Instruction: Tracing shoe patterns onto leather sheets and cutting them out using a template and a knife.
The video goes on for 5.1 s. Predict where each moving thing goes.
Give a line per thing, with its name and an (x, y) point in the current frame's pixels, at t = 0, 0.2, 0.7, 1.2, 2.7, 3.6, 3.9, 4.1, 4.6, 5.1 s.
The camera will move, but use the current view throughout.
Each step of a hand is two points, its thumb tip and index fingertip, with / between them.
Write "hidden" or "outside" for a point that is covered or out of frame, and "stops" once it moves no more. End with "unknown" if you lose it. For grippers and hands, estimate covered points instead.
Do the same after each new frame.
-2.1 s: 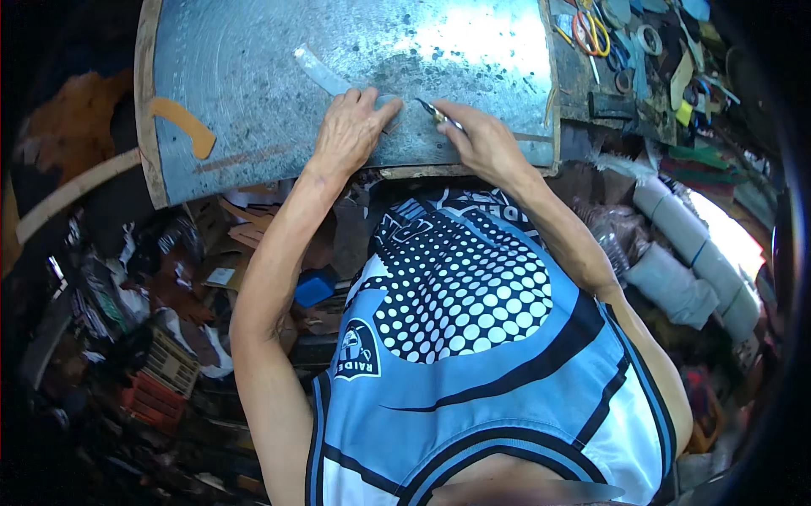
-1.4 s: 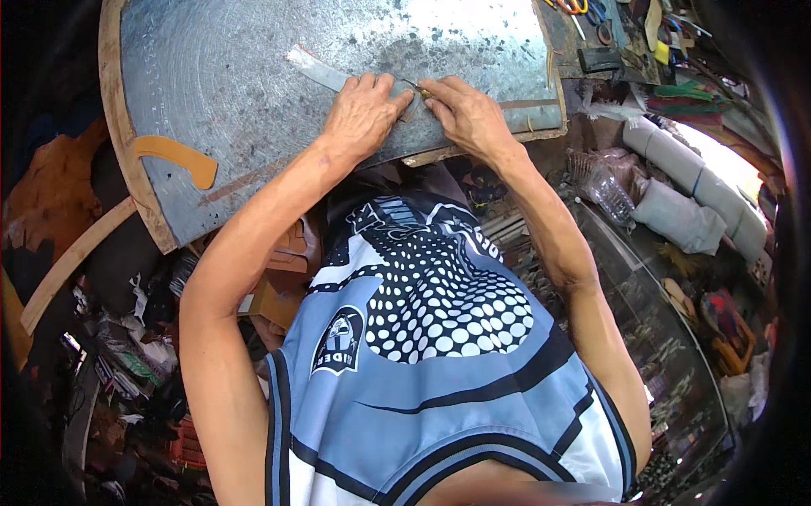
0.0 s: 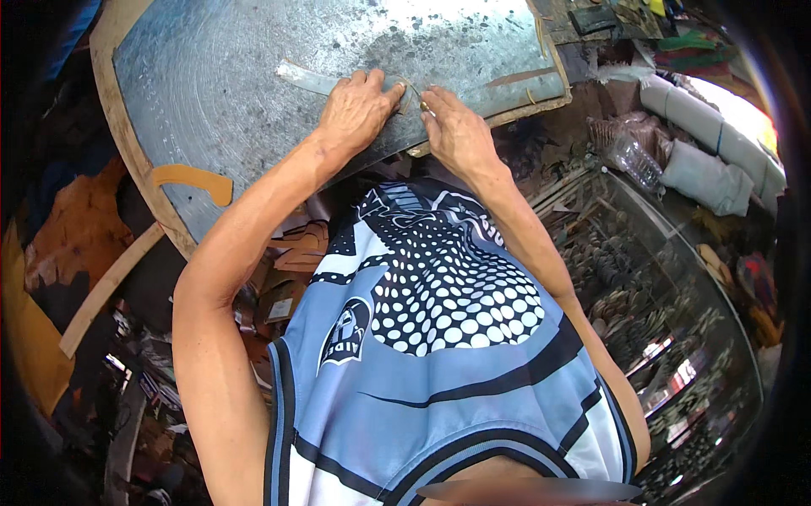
small cutting knife: (423, 104) (437, 113) (467, 125) (474, 149) (475, 138) (473, 76) (499, 70) (507, 70) (499, 64) (508, 98)
curved metal pattern template: (318, 82) (327, 80) (365, 77) (381, 88) (375, 105) (376, 41) (410, 22) (414, 15) (408, 16) (416, 80)
tan curved leather piece: hidden hidden hidden hidden (402, 157) (169, 176) stops
tan curved leather piece: hidden hidden hidden hidden hidden (249, 234) (263, 218) (264, 207) (266, 208) (207, 271)
left hand: (391, 104)/(400, 85) (405, 104)/(412, 86) (449, 109)/(456, 90) (468, 125)/(471, 104) (380, 126)/(409, 123) (281, 252)/(281, 250) (293, 216)/(297, 227) (295, 205)/(300, 216) (299, 202)/(298, 211) (220, 282)/(211, 270)
right hand: (428, 117)/(425, 98) (439, 121)/(438, 101) (465, 131)/(472, 114) (470, 156)/(483, 141) (438, 121)/(445, 113) (439, 55)/(444, 49) (463, 38)/(468, 39) (466, 34)/(474, 37) (463, 33)/(472, 36) (493, 94)/(494, 92)

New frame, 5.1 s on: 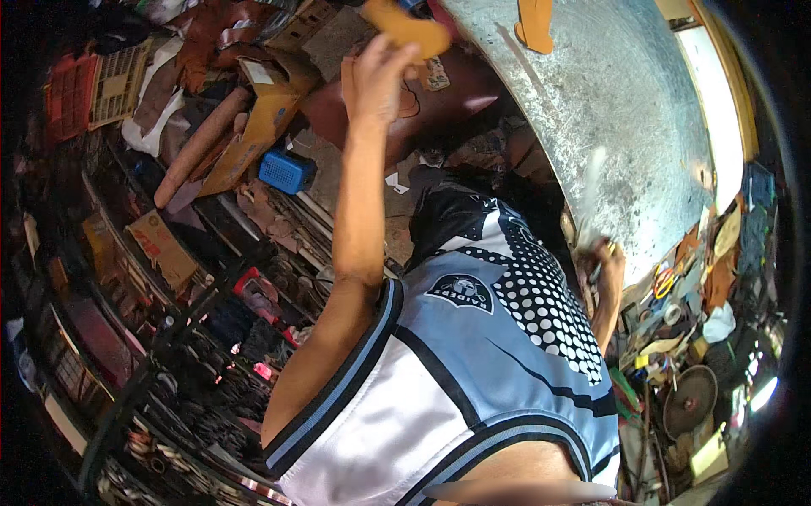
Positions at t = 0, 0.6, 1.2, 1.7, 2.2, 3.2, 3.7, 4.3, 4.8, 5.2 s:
small cutting knife: (601, 257) (622, 284) (605, 212) (593, 209) (594, 222) (594, 229) (594, 228) (592, 219) (606, 189) (615, 167)
curved metal pattern template: (590, 196) (641, 238) (588, 168) (581, 162) (582, 164) (584, 165) (582, 164) (580, 160) (594, 166) hidden
tan curved leather piece: (403, 25) (584, 155) (581, 173) (574, 165) (577, 167) (583, 167) (580, 166) (578, 162) hidden hidden
left hand: (419, 47)/(416, 33) (579, 187)/(571, 195) (580, 161)/(594, 125) (573, 157)/(590, 112) (570, 159)/(592, 120) (574, 165)/(591, 123) (571, 161)/(590, 122) (568, 158)/(587, 118) (599, 161)/(596, 132) (635, 186)/(601, 158)
right hand: (601, 247)/(599, 247) (634, 266)/(636, 259) (596, 210)/(595, 201) (585, 207)/(591, 194) (587, 219)/(594, 206) (589, 222)/(596, 209) (588, 221)/(595, 207) (587, 221)/(593, 206) (587, 205)/(592, 185) (599, 159)/(602, 148)

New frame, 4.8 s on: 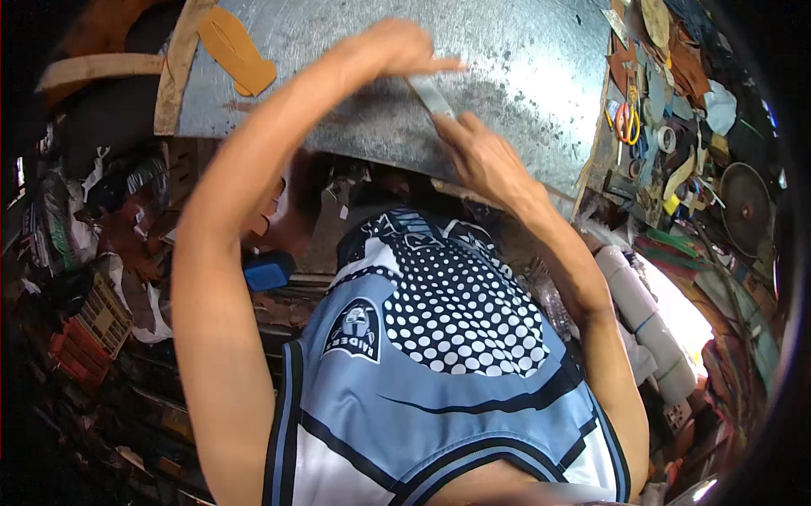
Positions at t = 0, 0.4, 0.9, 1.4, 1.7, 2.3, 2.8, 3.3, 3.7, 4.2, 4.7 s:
small cutting knife: (472, 99) (467, 67) (469, 60) (461, 59) (459, 68) (453, 86) (449, 101) (451, 120) (454, 134) (457, 150) (462, 157)
curved metal pattern template: (431, 96) hidden hidden hidden hidden hidden hidden (442, 98) (446, 110) (451, 126) (451, 129)
left hand: (434, 85)/(413, 57) (504, 64)/(457, 65) (516, 71)/(470, 64) (514, 76)/(469, 66) (508, 73)/(463, 63) (446, 64)/(447, 65) (432, 69)/(426, 64) (435, 92)/(427, 66) (436, 96)/(431, 60) (442, 119)/(444, 49) (447, 132)/(438, 60)
right hand: (450, 144)/(441, 119) (441, 77)/(439, 61) (448, 71)/(447, 60) (444, 72)/(444, 63) (448, 79)/(448, 65) (459, 96)/(458, 82) (457, 111)/(456, 97) (459, 131)/(455, 116) (467, 148)/(457, 128) (471, 163)/(463, 145) (478, 175)/(474, 158)

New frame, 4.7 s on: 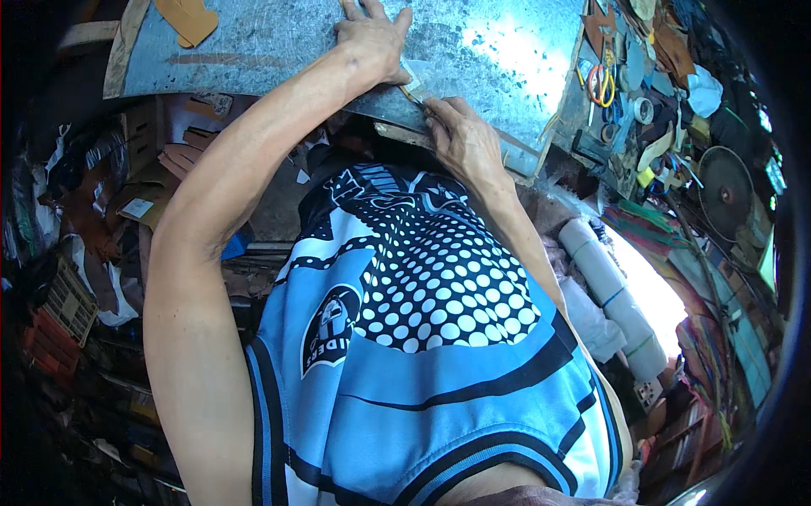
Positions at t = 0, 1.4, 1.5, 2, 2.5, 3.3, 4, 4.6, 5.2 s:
small cutting knife: (418, 102) (469, 85) (464, 83) (478, 102) (469, 59) (482, 37) (491, 42) (488, 43) (498, 51)
curved metal pattern template: (408, 76) (388, 24) (391, 12) (427, 30) (417, 8) outside outside outside outside
tan curved leather piece: hidden (377, 66) (349, 10) outside outside outside (197, 19) stops
brown curved leather piece: hidden (201, 163) (201, 163) (201, 163) (201, 163) (201, 163) (203, 156) (214, 156) (218, 142)
brown curved leather piece: hidden (208, 156) (208, 156) (208, 156) (208, 156) (208, 156) (207, 151) (219, 148) (223, 134)
left hand: (403, 78)/(397, 8) (376, 43)/(407, 41) (356, 28)/(371, 32) outside outside/(229, 13) outside (228, 153)/(226, 161) (241, 157)/(242, 168) (250, 143)/(247, 147)
right hand: (436, 121)/(431, 104) (444, 63)/(450, 57) (434, 62)/(441, 58) (459, 78)/(463, 78) (448, 39)/(452, 39) (465, 22)/(464, 24) (480, 19)/(481, 22) (476, 20)/(476, 22) (484, 24)/(484, 25)

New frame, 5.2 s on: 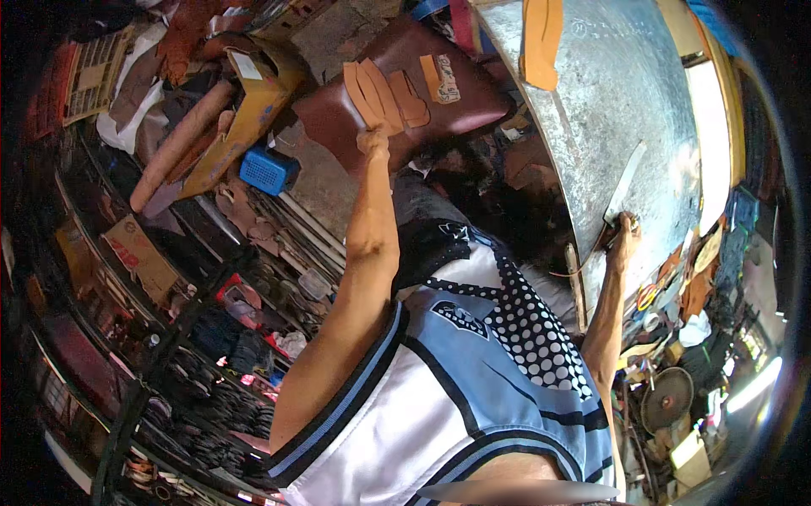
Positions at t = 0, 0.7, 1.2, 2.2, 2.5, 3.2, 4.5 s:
small cutting knife: (616, 233) (612, 215) (588, 280) (614, 238) (627, 253) (625, 256) (608, 160)
curved metal pattern template: (625, 183) hidden hidden (629, 201) (641, 212) (635, 216) (655, 204)
brown curved leather piece: (356, 95) (348, 93) (349, 106) (632, 97) (617, 86) (605, 62) (617, 115)
brown curved leather piece: (369, 94) (364, 100) (365, 109) (642, 119) (634, 108) (631, 98) (662, 166)
brown curved leather piece: (384, 94) (389, 109) (395, 113) (670, 161) (686, 188) stops
left hand: (380, 123)/(372, 123) (364, 120)/(354, 117) (376, 122)/(363, 105) (598, 104)/(588, 103) (579, 80)/(565, 78) (563, 47)/(551, 48) (567, 102)/(562, 105)
right hand: (624, 211)/(621, 210) (601, 205)/(617, 202) (580, 279)/(591, 275) (612, 235)/(618, 234) (628, 247)/(625, 250) (627, 247)/(624, 244) (607, 139)/(596, 143)

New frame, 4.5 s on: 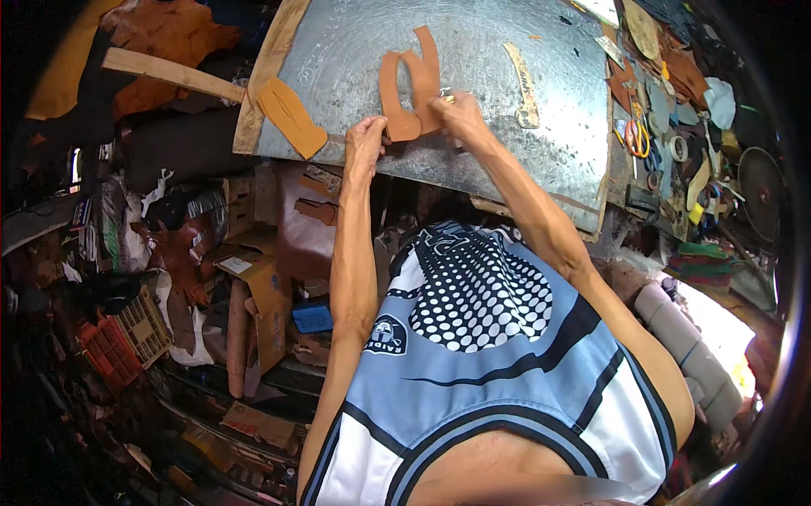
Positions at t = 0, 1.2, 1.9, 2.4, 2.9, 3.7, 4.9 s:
small cutting knife: (451, 111) (529, 114) (556, 143) (562, 149) (537, 182) (517, 164) (505, 170)
curved metal pattern template: (523, 86) (519, 78) (555, 108) (551, 96) (523, 113) (487, 131) (487, 131)
brown curved leather piece: (392, 95) (362, 95) stops
brown curved leather piece: (419, 91) (454, 68) (522, 105) (522, 105) (522, 105) (503, 120) (494, 110)
left hand: (384, 118)/(388, 121) (440, 96)/(437, 91) (486, 145)/(487, 133) (532, 130)/(527, 112) (502, 146)/(498, 149) (481, 137)/(473, 98) (484, 140)/(476, 102)
right hand: (429, 102)/(431, 114) (520, 116)/(538, 106) (539, 133)/(552, 133) (554, 128)/(554, 130) (525, 156)/(526, 153) (506, 163)/(502, 151) (495, 168)/(511, 157)

